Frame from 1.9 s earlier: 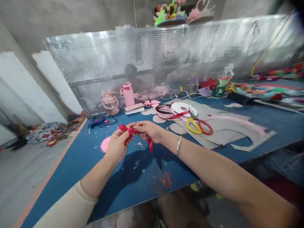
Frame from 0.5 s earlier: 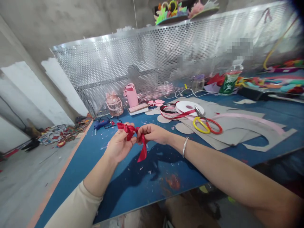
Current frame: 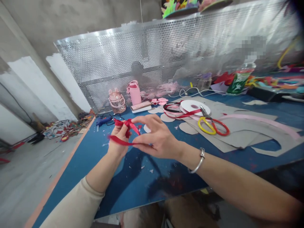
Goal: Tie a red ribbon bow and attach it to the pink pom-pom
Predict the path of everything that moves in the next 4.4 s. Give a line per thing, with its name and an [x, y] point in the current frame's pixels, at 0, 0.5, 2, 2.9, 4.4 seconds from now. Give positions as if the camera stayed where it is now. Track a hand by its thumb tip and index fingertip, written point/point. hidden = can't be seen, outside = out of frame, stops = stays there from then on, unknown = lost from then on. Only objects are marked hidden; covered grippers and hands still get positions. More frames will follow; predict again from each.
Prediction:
red ribbon bow: [126, 125] [141, 132] [138, 129] [129, 126] [134, 131]
left hand: [130, 121]/[127, 123] [144, 134]/[141, 134] [140, 131]/[141, 131] [130, 121]/[127, 123] [137, 125]/[137, 126]
right hand: [135, 143]/[133, 144] [152, 108]/[154, 111] [141, 120]/[145, 131] [142, 139]/[137, 137] [137, 128]/[138, 131]

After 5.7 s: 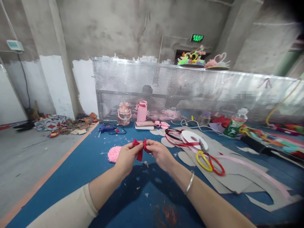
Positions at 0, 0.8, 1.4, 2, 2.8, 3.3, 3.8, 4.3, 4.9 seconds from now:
red ribbon bow: [141, 146] [140, 145] [140, 143] [136, 140] [141, 145] [140, 145] [144, 148] [141, 144] [141, 141]
left hand: [145, 143]/[144, 143] [144, 141]/[142, 140] [144, 141]/[143, 140] [138, 134]/[136, 135] [145, 140]/[142, 142] [145, 139]/[141, 142] [150, 145]/[146, 146] [146, 142]/[141, 143] [146, 143]/[142, 142]
right hand: [144, 147]/[145, 149] [143, 145]/[143, 149] [141, 146]/[145, 141] [140, 165]/[141, 163] [146, 145]/[145, 142] [150, 146]/[153, 142] [149, 140]/[150, 141] [142, 146]/[148, 145] [149, 148]/[139, 146]

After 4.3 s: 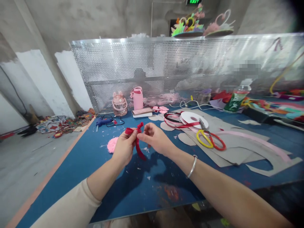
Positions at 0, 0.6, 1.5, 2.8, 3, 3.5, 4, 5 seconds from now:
left hand: [141, 130]/[137, 131] [141, 131]/[138, 131] [139, 129]/[139, 130] [132, 124]/[133, 126] [134, 125]/[135, 128] [135, 126]/[137, 128] [138, 127]/[139, 130] [143, 133]/[142, 132]
right hand: [137, 134]/[144, 132] [146, 135]/[136, 134] [138, 134]/[138, 133] [139, 137]/[141, 140] [139, 142]/[142, 142] [139, 137]/[141, 138] [138, 136]/[137, 137] [139, 134]/[143, 136]

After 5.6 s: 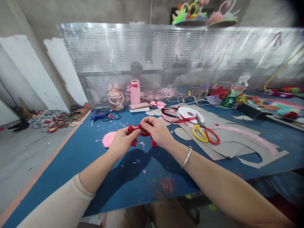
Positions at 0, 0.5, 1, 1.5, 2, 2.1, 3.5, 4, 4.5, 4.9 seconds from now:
red ribbon bow: [139, 130] [137, 126] [136, 130] [132, 126] [131, 126] [131, 127] [133, 146] [127, 144] stops
left hand: [143, 130]/[141, 134] [142, 129]/[131, 116] [142, 128]/[140, 130] [137, 124]/[134, 122] [138, 124]/[133, 123] [137, 124]/[133, 123] [136, 141]/[133, 145] [128, 135]/[127, 141] [127, 138]/[127, 141] [130, 139]/[128, 144]
right hand: [139, 123]/[142, 126] [142, 120]/[144, 123] [139, 122]/[143, 126] [132, 132]/[138, 137] [132, 140]/[137, 145] [132, 141]/[138, 144] [133, 148]/[135, 146] [131, 144]/[132, 146] stops

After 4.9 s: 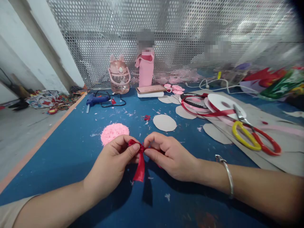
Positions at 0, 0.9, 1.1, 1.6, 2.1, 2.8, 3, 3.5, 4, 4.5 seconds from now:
red ribbon bow: [141, 150] [140, 162] [138, 164] [140, 151] [139, 146] [136, 156] [139, 152] stops
fluffy pink pom-pom: [114, 134] [114, 134] [114, 134] [114, 134] [114, 134] [133, 147] [134, 143] stops
left hand: [144, 143]/[138, 149] [146, 160]/[138, 156] [146, 162]/[136, 160] [147, 157]/[141, 152] [138, 136]/[136, 136] [125, 131]/[123, 138] [130, 141]/[123, 148] [132, 155]/[135, 158] [127, 177]/[139, 166] [154, 194]/[142, 156]
right hand: [145, 150]/[145, 151] [148, 157]/[147, 160] [150, 159]/[149, 162] [149, 150]/[151, 153] [145, 150]/[150, 152] [143, 155]/[146, 160] [146, 151]/[149, 158] [143, 156]/[146, 163] [141, 144]/[143, 147] [140, 144]/[141, 145]

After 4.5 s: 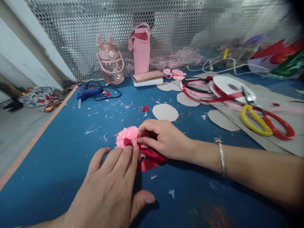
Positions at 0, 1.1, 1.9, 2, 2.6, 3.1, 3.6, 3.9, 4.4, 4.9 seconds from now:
red ribbon bow: [139, 149] [138, 147] [138, 149] [136, 148] [138, 148] [135, 150] [145, 114] [146, 122] [148, 131] [149, 128]
fluffy pink pom-pom: [129, 138] [129, 138] [129, 138] [129, 138] [129, 138] [132, 143] [139, 101] [139, 108] [140, 117] [145, 122]
left hand: [157, 193]/[142, 151] [127, 150]/[138, 147] [123, 151]/[137, 149] [112, 136]/[123, 132] [133, 153]/[136, 150] [136, 148]/[123, 137] [152, 107]/[129, 89] [153, 122]/[139, 114] [157, 137]/[144, 111] [158, 136]/[146, 119]
right hand: [139, 139]/[140, 139] [142, 149]/[139, 146] [154, 157]/[155, 159] [153, 157]/[154, 160] [153, 157]/[153, 159] [153, 158]/[154, 161] [154, 113]/[161, 104] [152, 119]/[159, 106] [155, 125]/[153, 121] [155, 122]/[155, 124]

